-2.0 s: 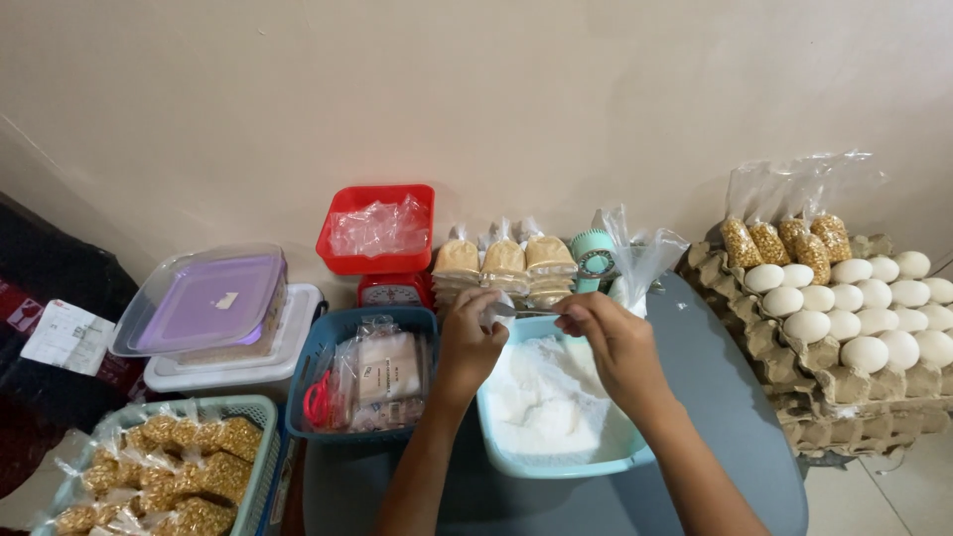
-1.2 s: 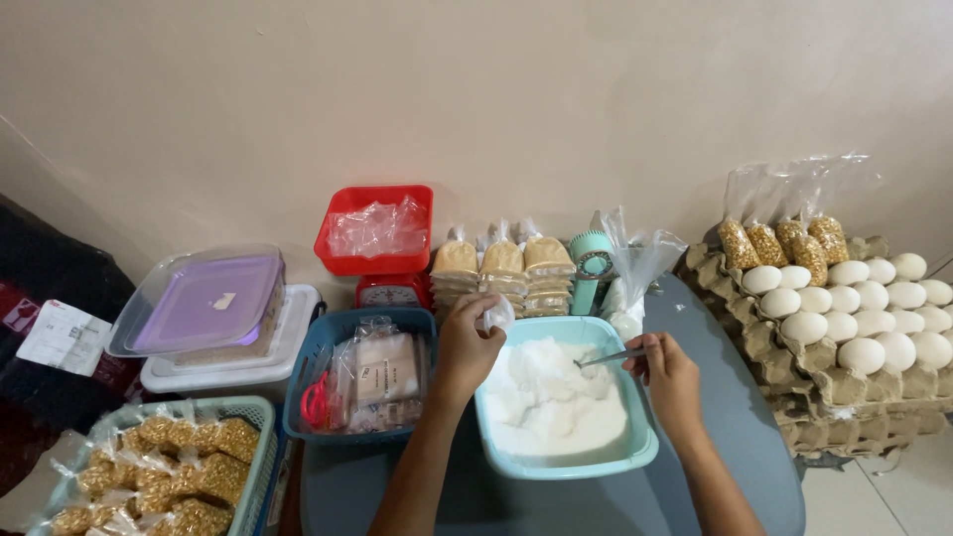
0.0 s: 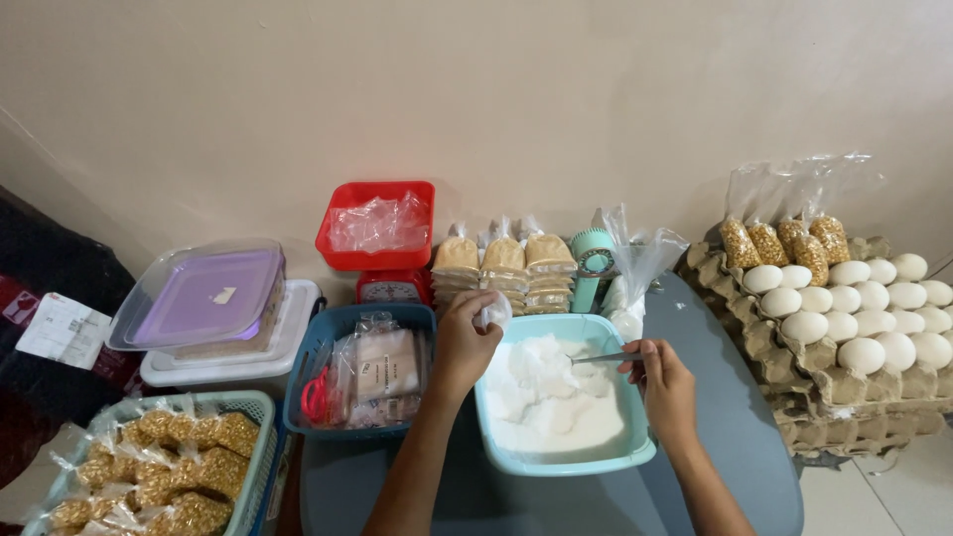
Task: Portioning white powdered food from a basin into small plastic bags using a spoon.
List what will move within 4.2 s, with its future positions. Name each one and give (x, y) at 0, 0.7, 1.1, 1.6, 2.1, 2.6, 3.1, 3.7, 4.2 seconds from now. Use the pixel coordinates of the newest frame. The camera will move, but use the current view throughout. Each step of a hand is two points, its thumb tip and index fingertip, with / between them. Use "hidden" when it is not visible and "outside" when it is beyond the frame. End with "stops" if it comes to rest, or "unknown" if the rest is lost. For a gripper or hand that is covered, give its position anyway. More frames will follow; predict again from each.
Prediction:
metal spoon: (605, 357) (611, 352) (593, 309) (545, 288) (558, 285) (603, 351) (633, 344) stops
small plastic bag of white powder: (494, 314) (496, 314) (498, 312) (499, 309) (489, 307) (522, 330) (562, 325) (570, 329) (571, 326)
left hand: (493, 325)/(497, 294) (496, 326)/(499, 294) (499, 325)/(502, 296) (499, 318)/(499, 289) (490, 314)/(492, 284) (507, 320)/(534, 296) (549, 291)/(565, 273) (593, 289)/(599, 314) (587, 287)/(600, 304)
right hand: (649, 342)/(626, 352) (687, 339)/(660, 344) (676, 293)/(647, 296) (585, 260)/(567, 278) (613, 269)/(587, 278) (639, 338)/(655, 316) (542, 360)/(538, 343) (556, 336)/(558, 342) (573, 310)/(562, 325)

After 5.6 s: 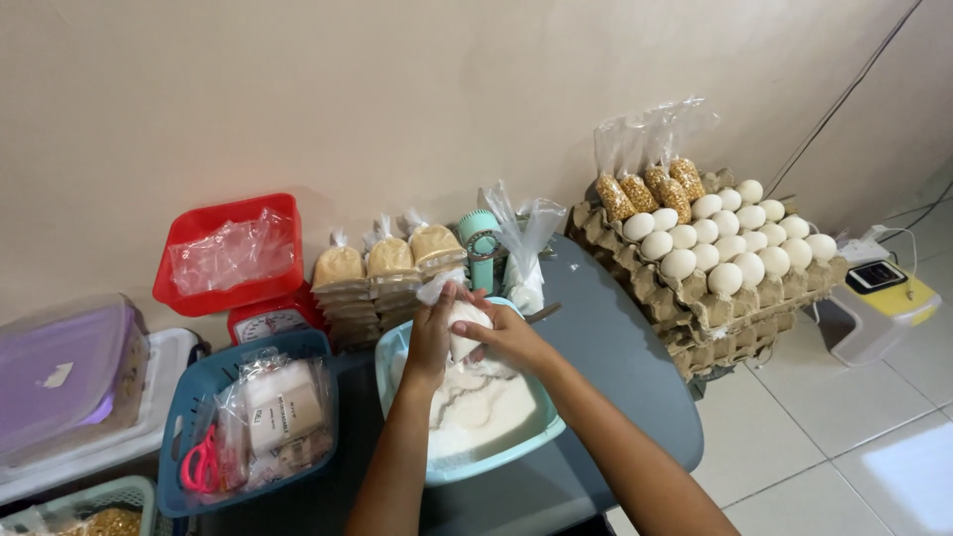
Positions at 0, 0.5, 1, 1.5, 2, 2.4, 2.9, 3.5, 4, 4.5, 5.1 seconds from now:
small plastic bag of white powder: (463, 322) (461, 322) (459, 324) (457, 322) (457, 321) (450, 314) (449, 318) (454, 329) (460, 328) (454, 305) (445, 305)
left hand: (454, 278)/(482, 296) (461, 281)/(471, 296) (459, 283)/(478, 298) (462, 282)/(480, 292) (460, 289)/(480, 302) (436, 278)/(459, 284) (444, 280)/(450, 260) (443, 278)/(468, 309) (445, 281)/(457, 315) (415, 272)/(442, 293) (417, 273)/(451, 274)
right hand: (444, 326)/(451, 331) (440, 333)/(447, 336) (450, 317)/(444, 326) (439, 346)/(442, 344) (445, 347)/(448, 356) (449, 342)/(446, 316) (465, 304)/(449, 309) (448, 338)/(445, 330) (455, 333)/(464, 342) (469, 287)/(455, 305) (444, 277)/(445, 307)

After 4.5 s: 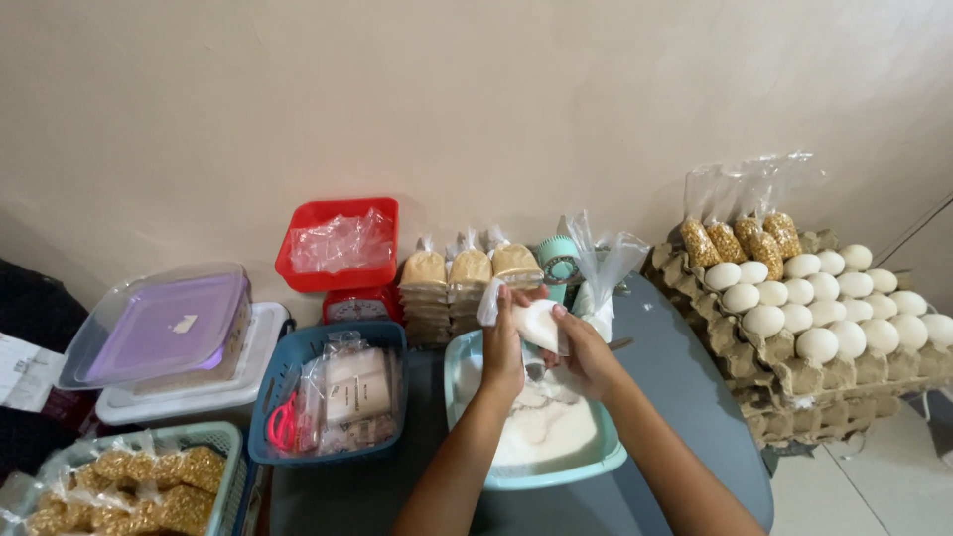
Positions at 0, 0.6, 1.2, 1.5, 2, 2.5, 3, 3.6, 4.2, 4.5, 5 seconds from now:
left hand: (504, 284)/(526, 307) (505, 285)/(535, 292) (522, 291)/(545, 300) (520, 294)/(539, 299) (502, 285)/(529, 291) (533, 290)/(549, 295) (532, 294)/(553, 293) (543, 298)/(552, 302) (495, 286)/(517, 297) (496, 291)/(510, 314) (498, 288)/(513, 310)
right hand: (550, 307)/(532, 323) (527, 294)/(522, 323) (540, 292)/(521, 327) (542, 297)/(522, 327) (548, 295)/(531, 329) (530, 313)/(515, 326) (527, 307)/(523, 324) (534, 303)/(524, 330) (522, 324)/(529, 345) (524, 328)/(531, 346) (534, 320)/(536, 342)

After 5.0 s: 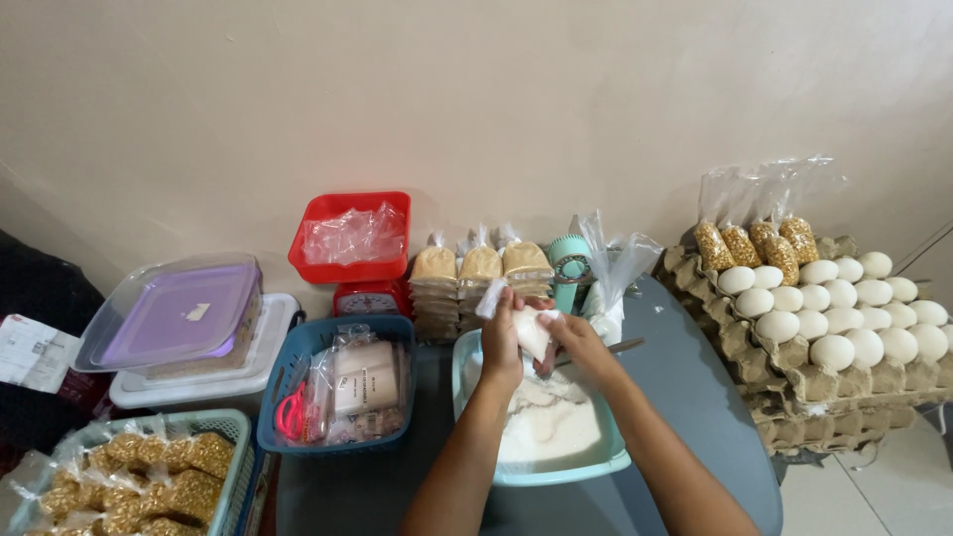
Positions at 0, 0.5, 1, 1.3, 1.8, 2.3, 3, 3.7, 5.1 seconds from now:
small plastic bag of white powder: (529, 328) (525, 326) (507, 324) (520, 324) (527, 331) (528, 328) (519, 318) (510, 325) (524, 322)
left hand: (509, 283)/(524, 305) (498, 282)/(511, 304) (476, 287)/(486, 308) (493, 281)/(505, 305) (552, 291)/(567, 299) (552, 289)/(568, 296) (504, 281)/(530, 283) (490, 285)/(517, 280) (507, 295)/(531, 287)
right hand: (544, 316)/(544, 338) (570, 298)/(540, 331) (523, 342)/(536, 354) (535, 317)/(532, 335) (520, 339)/(521, 330) (517, 337)/(518, 329) (520, 338)/(528, 314) (534, 319)/(524, 305) (528, 317)/(524, 313)

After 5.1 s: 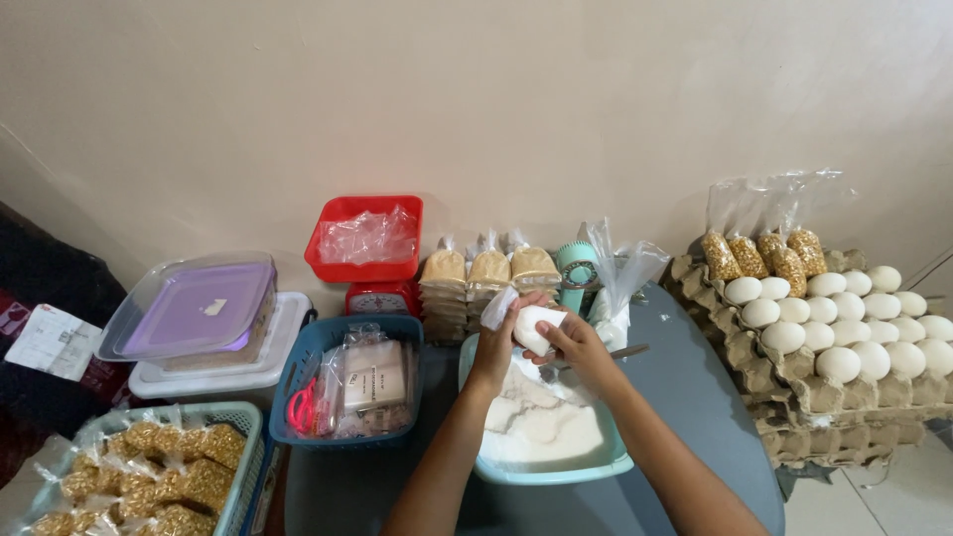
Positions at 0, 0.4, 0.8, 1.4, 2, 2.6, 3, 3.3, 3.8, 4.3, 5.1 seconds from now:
left hand: (517, 299)/(541, 291) (533, 306)/(537, 295) (538, 305)/(537, 309) (539, 306)/(542, 312) (506, 295)/(535, 289) (500, 296)/(521, 292) (505, 298)/(517, 292) (507, 297)/(524, 286) (549, 307)/(537, 292) (547, 323)/(531, 320) (510, 322)/(510, 319)
right hand: (537, 321)/(533, 318) (532, 322)/(530, 317) (525, 335)/(532, 320) (523, 330)/(525, 329) (547, 306)/(526, 315) (524, 354)/(528, 312) (513, 354)/(542, 290) (550, 311)/(560, 295) (529, 337)/(532, 310) (532, 305)/(537, 300) (537, 309)/(537, 288)

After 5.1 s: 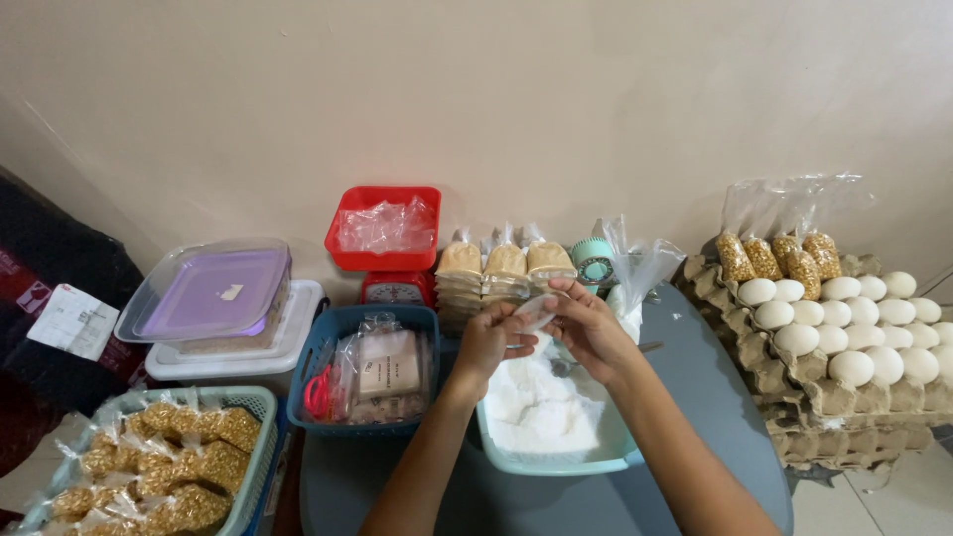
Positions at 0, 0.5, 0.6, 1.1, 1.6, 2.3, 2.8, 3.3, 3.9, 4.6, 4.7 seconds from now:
metal spoon: (637, 350) (637, 350) (637, 350) (637, 350) (637, 350) (629, 344) (615, 362) (614, 356) (614, 298) (610, 289) (608, 285)
small plastic bag of white powder: (533, 322) (531, 338) (533, 339) (540, 346) (515, 327) (505, 328) (510, 330) (509, 329) (518, 322) (526, 321) (526, 322)
left hand: (524, 315)/(524, 313) (523, 326)/(507, 321) (530, 334)/(515, 324) (534, 327)/(547, 323) (509, 326)/(528, 305) (500, 321)/(510, 296) (505, 322)/(513, 301) (507, 321)/(516, 296) (520, 323)/(524, 297) (528, 329)/(524, 303) (531, 330)/(526, 303)
right hand: (552, 303)/(552, 283) (545, 332)/(550, 313) (545, 334)/(552, 315) (551, 332)/(557, 310) (634, 323)/(655, 321) (659, 335)/(642, 340) (646, 353)/(627, 362) (672, 344)/(650, 350) (681, 282)/(657, 288) (639, 264)/(617, 282) (627, 260)/(607, 280)

